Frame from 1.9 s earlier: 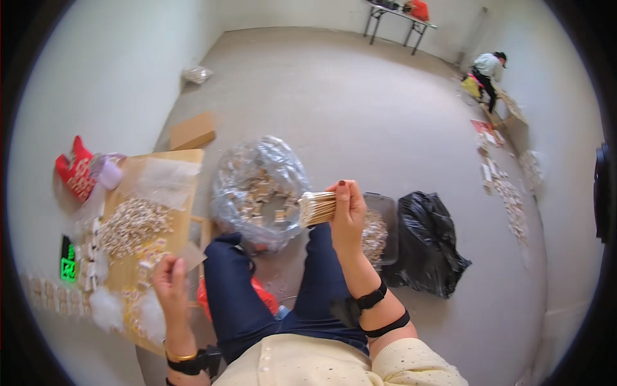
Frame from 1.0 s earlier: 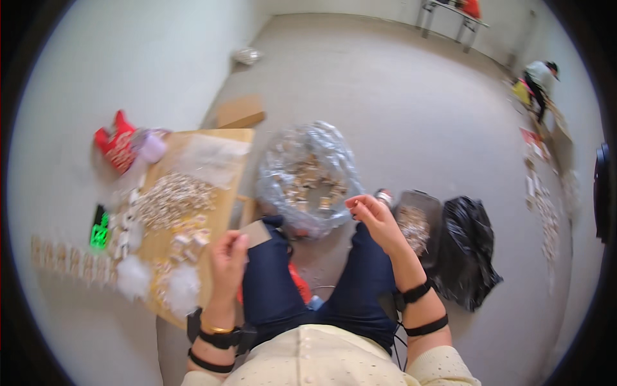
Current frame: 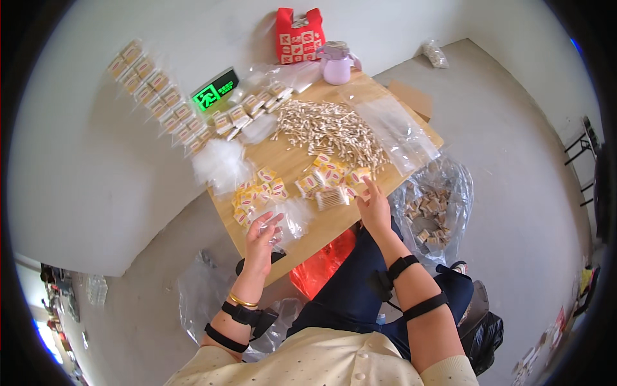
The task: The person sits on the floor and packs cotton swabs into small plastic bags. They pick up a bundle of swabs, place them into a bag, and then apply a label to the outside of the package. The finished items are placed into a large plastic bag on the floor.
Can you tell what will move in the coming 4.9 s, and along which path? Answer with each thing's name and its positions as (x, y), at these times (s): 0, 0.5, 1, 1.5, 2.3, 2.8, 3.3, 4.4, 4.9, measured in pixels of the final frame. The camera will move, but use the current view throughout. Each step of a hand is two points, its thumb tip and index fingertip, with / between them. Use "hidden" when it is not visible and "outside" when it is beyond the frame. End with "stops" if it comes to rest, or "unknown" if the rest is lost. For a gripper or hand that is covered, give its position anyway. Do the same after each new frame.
bundle of cotton swabs: (331, 199) (331, 199) (326, 198) (338, 195) (397, 241) (412, 263) (412, 256) (419, 251) (414, 250)
small clear plastic bag: (331, 199) (331, 199) (326, 198) (338, 194) (400, 248) (418, 271) (424, 262) stops
yellow paper label: hidden hidden hidden hidden hidden hidden (405, 256) (421, 258) (421, 259)
left hand: (273, 226)/(272, 215) (262, 223)/(262, 226) (305, 240)/(291, 214) (316, 223)/(295, 191) (397, 254)/(388, 244) (407, 264)/(402, 263) (396, 234)/(402, 241) (417, 231)/(396, 242) (413, 223)/(403, 240)
right hand: (360, 194)/(364, 188) (296, 235)/(303, 239) (342, 212)/(336, 193) (349, 201)/(347, 191) (400, 255)/(402, 255) (420, 272)/(418, 270) (449, 260)/(438, 256) (454, 240)/(441, 239) (453, 240)/(433, 243)

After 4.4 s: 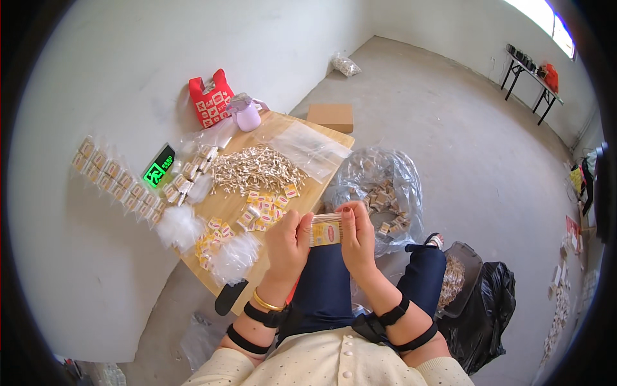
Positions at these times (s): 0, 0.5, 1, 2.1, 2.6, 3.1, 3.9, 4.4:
bundle of cotton swabs: (326, 231) (324, 232) (326, 229) (326, 224) (326, 222) (357, 219) (460, 281) hidden
small clear plastic bag: (325, 231) (323, 232) (324, 230) (318, 226) (303, 226) (314, 226) (343, 239) (352, 244)
yellow paper label: (326, 234) (328, 235) (330, 230) (325, 227) (311, 228) (316, 226) (341, 240) (353, 246)
left hand: (308, 214)/(298, 229) (302, 209)/(305, 226) (301, 211)/(303, 229) (293, 209)/(293, 229) (303, 221)/(295, 230) (302, 223)/(300, 222) (333, 232)/(330, 232) (346, 240)/(341, 242)
right hand: (348, 208)/(341, 213) (349, 208)/(337, 220) (351, 204)/(338, 215) (348, 199)/(337, 212) (347, 197)/(336, 210) (366, 199)/(365, 207) (487, 275)/(484, 279) (372, 241)/(365, 239)

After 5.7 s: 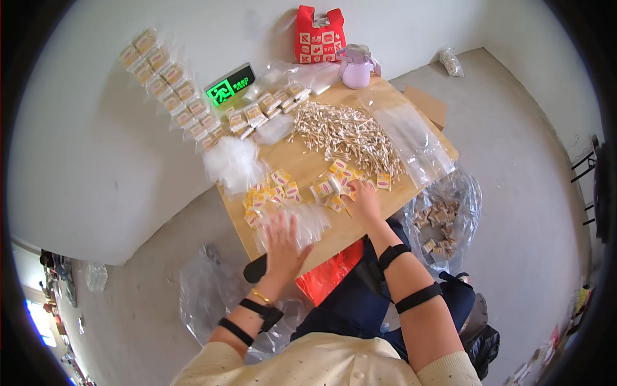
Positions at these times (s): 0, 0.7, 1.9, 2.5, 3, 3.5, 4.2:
bundle of cotton swabs: (323, 189) (314, 190) (404, 229) (465, 285) (484, 299) (492, 302) (501, 299)
small clear plastic bag: (323, 189) (314, 190) (402, 230) (465, 285) (486, 299) (491, 302) (501, 298)
yellow paper label: hidden hidden hidden hidden (467, 287) (477, 290) (486, 286)
left hand: (311, 245)/(292, 216) (321, 245)/(305, 216) (381, 239)/(376, 244) (444, 282)/(435, 285) (467, 266)/(460, 274) (480, 265)/(463, 279) (492, 263)/(475, 270)
right hand: (344, 198)/(350, 185) (332, 190)/(337, 191) (388, 251)/(393, 249) (458, 287)/(457, 286) (489, 301)/(485, 297) (503, 285)/(493, 283) (506, 287)/(493, 283)

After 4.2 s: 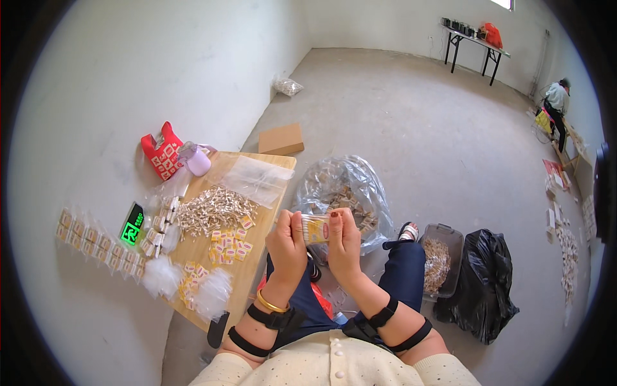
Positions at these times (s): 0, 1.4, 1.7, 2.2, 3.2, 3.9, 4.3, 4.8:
bundle of cotton swabs: (316, 228) (336, 232) (353, 236) (379, 235) hidden hidden hidden hidden
small clear plastic bag: (314, 228) (329, 233) (335, 240) (339, 247) (339, 256) (288, 259) (264, 264) (206, 290)
yellow paper label: (317, 230) (331, 233) (336, 239) (337, 246) (339, 253) (290, 255) (273, 259) (242, 246)
left hand: (299, 213)/(296, 228) (301, 217)/(297, 231) (315, 218)/(313, 228) (332, 238)/(323, 240) (336, 249)/(327, 250) (284, 252)/(280, 255) (255, 257)/(253, 255) (198, 292)/(195, 290)
right hand: (336, 214)/(329, 221) (355, 219)/(348, 223) (373, 216)/(365, 226) (403, 215)/(392, 227) (358, 254)/(354, 250) (306, 251)/(304, 247) (279, 257)/(281, 257) (249, 247)/(251, 247)

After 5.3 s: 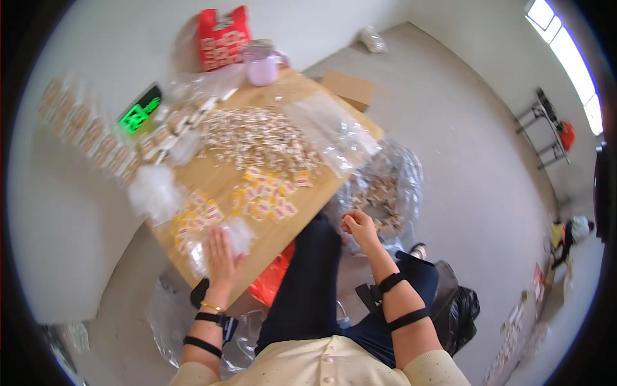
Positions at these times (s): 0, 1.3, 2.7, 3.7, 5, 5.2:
bundle of cotton swabs: hidden hidden (350, 223) (246, 237) (321, 248) (323, 261)
small clear plastic bag: hidden hidden (350, 223) (244, 237) (320, 251) (323, 262)
packets of cotton swabs: hidden (375, 227) (353, 223) (306, 218) (273, 218) (273, 218)
left hand: (245, 253)/(223, 229) (341, 241)/(335, 225) (341, 237)/(336, 222) (248, 236)/(240, 231) (317, 279)/(308, 275) (316, 279)/(309, 279)
right hand: (346, 216)/(342, 218) (367, 228)/(377, 232) (347, 227)/(351, 227) (297, 226)/(298, 213) (320, 278)/(327, 272) (321, 287)/(328, 282)

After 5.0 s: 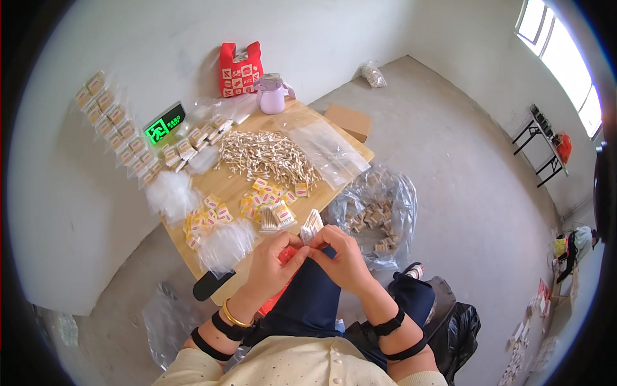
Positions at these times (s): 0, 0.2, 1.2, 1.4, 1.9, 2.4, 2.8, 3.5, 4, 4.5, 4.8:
bundle of cotton swabs: (311, 226) (313, 236) (316, 244) (316, 236) (321, 237) (309, 236) (298, 237) (331, 228) (339, 234) (358, 243) (368, 248)
small clear plastic bag: (310, 228) (313, 237) (314, 244) (314, 236) (317, 237) (301, 237) (288, 239) (222, 237) (228, 241) hidden hidden
yellow paper label: hidden hidden hidden hidden hidden hidden hidden hidden hidden (229, 213) (245, 203)
left hand: (307, 250)/(300, 248) (306, 250)/(301, 251) (297, 227)/(305, 233) (301, 216)/(312, 213) (310, 218)/(307, 234) (288, 218)/(290, 229) (277, 220)/(279, 232) (214, 228)/(217, 242) (238, 249)/(228, 234) (231, 216)/(227, 214) (242, 189)/(235, 189)
right hand: (310, 252)/(316, 247) (310, 260)/(317, 256) (339, 227)/(335, 226) (338, 220)/(334, 223) (345, 219)/(334, 227) (336, 218)/(321, 228) (320, 214)/(305, 224) (349, 214)/(338, 220) (356, 219)/(345, 226) (374, 230)/(364, 236) (384, 235)/(375, 241)

